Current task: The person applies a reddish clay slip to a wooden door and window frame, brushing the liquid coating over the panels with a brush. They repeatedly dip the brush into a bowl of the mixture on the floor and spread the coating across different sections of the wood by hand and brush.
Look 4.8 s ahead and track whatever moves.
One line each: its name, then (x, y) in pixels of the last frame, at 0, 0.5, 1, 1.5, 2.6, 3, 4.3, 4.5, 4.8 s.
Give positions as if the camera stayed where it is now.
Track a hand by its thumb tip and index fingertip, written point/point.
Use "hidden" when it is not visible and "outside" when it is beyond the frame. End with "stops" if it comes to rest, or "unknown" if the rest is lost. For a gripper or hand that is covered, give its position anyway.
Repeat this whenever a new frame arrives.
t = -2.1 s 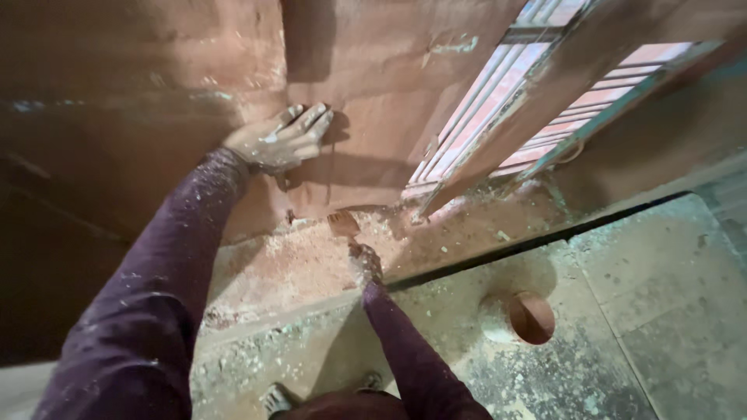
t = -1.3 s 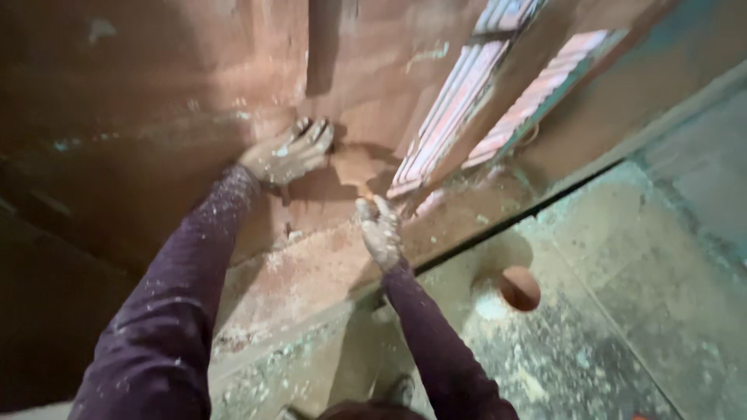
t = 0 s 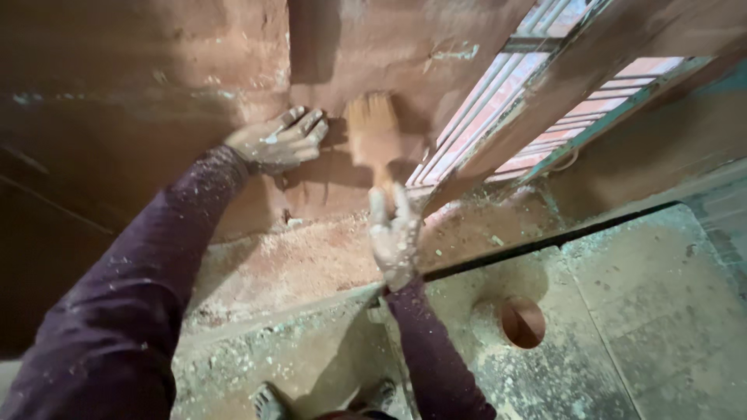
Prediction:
wide paintbrush: (377, 146) (352, 191) (348, 229) (360, 157) (378, 144) (342, 233) (340, 233) (354, 184) (360, 159)
left hand: (302, 155)/(315, 135) (301, 161)/(317, 128) (307, 166)/(315, 119) (320, 173)/(315, 125) (313, 173)/(314, 132) (313, 170)/(315, 129) (307, 171)/(310, 136) stops
right hand: (386, 198)/(388, 174) (352, 213)/(360, 195) (342, 224)/(349, 233) (358, 196)/(369, 191) (374, 194)/(374, 191) (345, 232)/(345, 241) (336, 230)/(344, 229) (351, 198)/(359, 199) (359, 199)/(365, 194)

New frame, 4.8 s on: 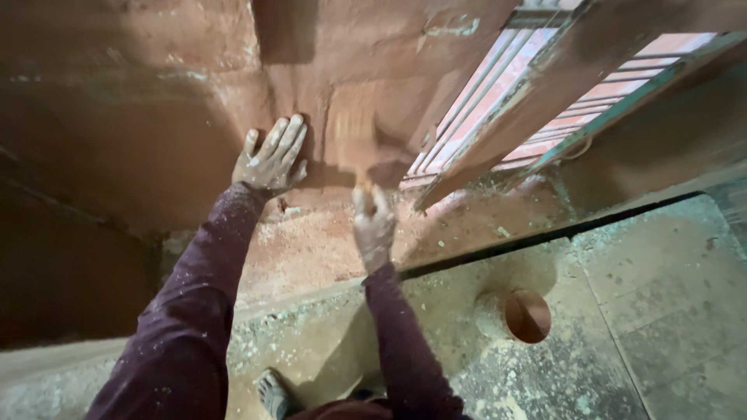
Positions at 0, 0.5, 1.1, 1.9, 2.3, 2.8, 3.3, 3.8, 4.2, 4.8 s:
wide paintbrush: (357, 147) (386, 125) (394, 120) (365, 161) (378, 138) (359, 196) (348, 214) (357, 193) (391, 135) (389, 135)
right hand: (356, 189)/(363, 184) (378, 178)/(392, 165) (382, 179)/(395, 169) (361, 191)/(373, 186) (374, 180)/(383, 174) (358, 204)/(367, 202) (347, 206)/(354, 214) (357, 196)/(360, 205) (384, 176)/(388, 168) (385, 185)/(391, 165)

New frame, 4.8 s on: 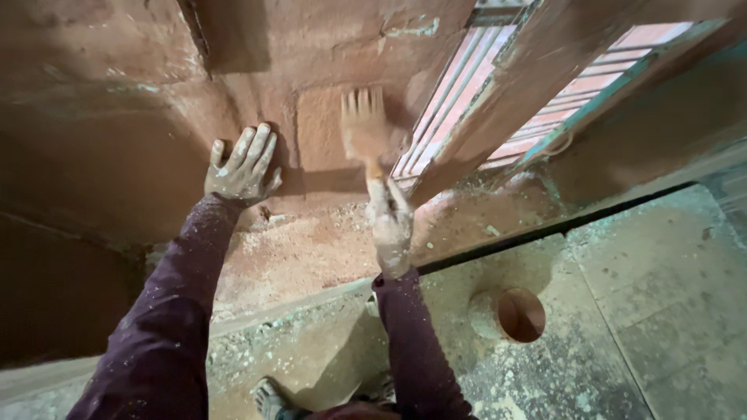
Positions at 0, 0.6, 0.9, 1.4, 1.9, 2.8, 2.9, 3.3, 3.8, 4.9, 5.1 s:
wide paintbrush: (368, 139) (350, 189) (348, 210) (351, 182) (341, 215) (367, 132) (358, 145) (343, 203) (348, 160) (336, 163) (340, 138)
left hand: (282, 162)/(277, 125) (282, 163)/(278, 126) (283, 163)/(278, 126) (284, 163)/(279, 126) (287, 163)/(283, 125) (292, 163)/(292, 128) (292, 164)/(293, 129) (290, 165)/(290, 129) (278, 168)/(275, 133) (279, 166)/(270, 127) (280, 165)/(271, 127)
right hand: (366, 189)/(372, 168) (354, 199)/(348, 187) (346, 207)/(345, 211) (355, 197)/(353, 186) (343, 209)/(340, 217) (367, 176)/(368, 162) (363, 185)/(364, 167) (342, 205)/(345, 205) (350, 202)/(353, 187) (341, 190)/(334, 196) (350, 180)/(341, 179)

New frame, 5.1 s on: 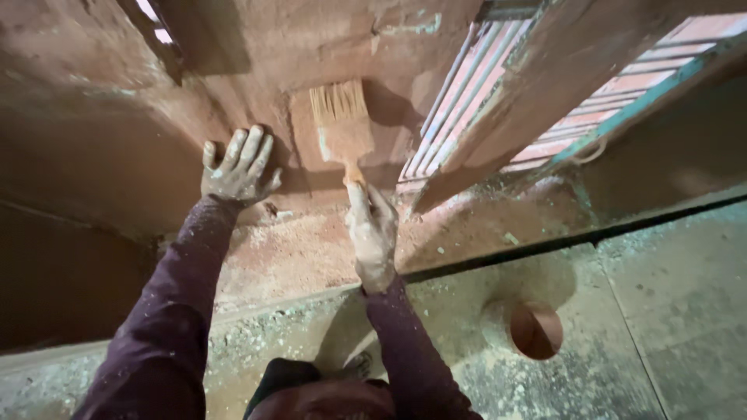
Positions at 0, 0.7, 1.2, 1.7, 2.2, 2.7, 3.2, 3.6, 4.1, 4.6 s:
wide paintbrush: (345, 138) (369, 195) (375, 179) (390, 158) (385, 211) (374, 204) (378, 199) (408, 122) (372, 209) (375, 147)
right hand: (353, 182)/(345, 180) (368, 199)/(366, 214) (374, 205)/(380, 186) (384, 196)/(389, 173) (375, 210)/(381, 200) (372, 210)/(376, 203) (382, 201)/(384, 197) (417, 159)/(409, 149) (387, 194)/(386, 193) (383, 177)/(382, 171)

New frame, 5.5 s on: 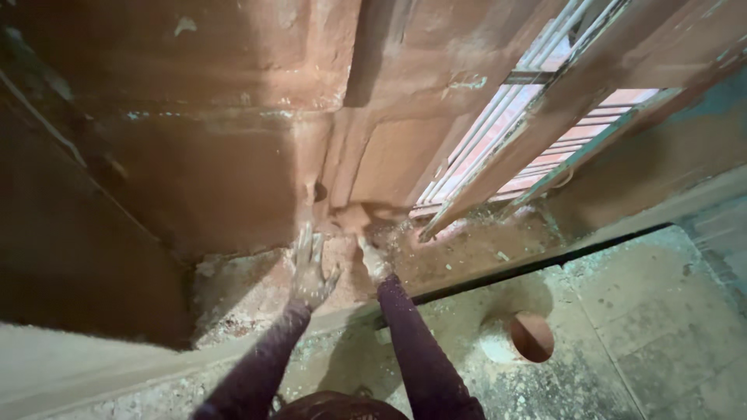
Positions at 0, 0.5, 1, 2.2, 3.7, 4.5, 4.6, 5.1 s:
wide paintbrush: (355, 223) (340, 220) (365, 145) (341, 142) (290, 245) (313, 140) (314, 146) (299, 144)
left hand: (349, 258)/(326, 214) (332, 269)/(319, 239) (321, 278)/(314, 257) (317, 292)/(303, 275) (252, 215)/(242, 200) (247, 236)/(240, 222) (247, 237)/(239, 222) (245, 242)/(236, 227)
right hand: (366, 216)/(363, 221) (347, 218)/(345, 223) (368, 193)/(360, 193) (349, 188)/(340, 192) (294, 221)/(303, 209) (304, 195)/(316, 166) (307, 200)/(316, 179) (300, 200)/(307, 175)

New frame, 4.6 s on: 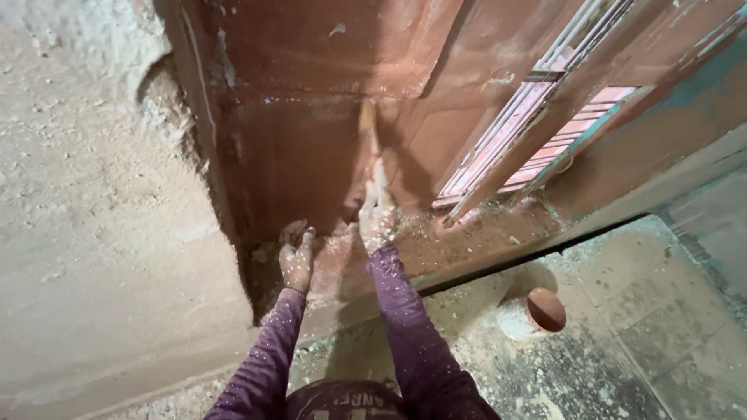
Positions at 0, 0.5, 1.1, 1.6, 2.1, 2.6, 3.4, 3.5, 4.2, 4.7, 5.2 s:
wide paintbrush: (372, 135) (369, 130) (369, 139) (375, 127) (364, 174) (346, 233) (352, 204) (367, 166) (378, 142) (359, 182) (342, 228)
left hand: (313, 217)/(303, 205) (310, 222)/(299, 211) (310, 221)/(299, 211) (310, 221)/(300, 211) (309, 220)/(299, 211) (317, 217)/(308, 209) (304, 232)/(292, 224) (304, 234)/(293, 227) (312, 225)/(301, 215) (304, 222)/(293, 229) (310, 226)/(299, 218)
right hand: (366, 181)/(372, 163) (369, 177)/(374, 156) (367, 182)/(374, 160) (370, 171)/(377, 155) (364, 189)/(367, 168) (344, 225)/(348, 206) (352, 203)/(357, 188) (366, 189)/(373, 173) (367, 180)/(377, 161) (358, 196)/(365, 183) (339, 227)/(343, 213)

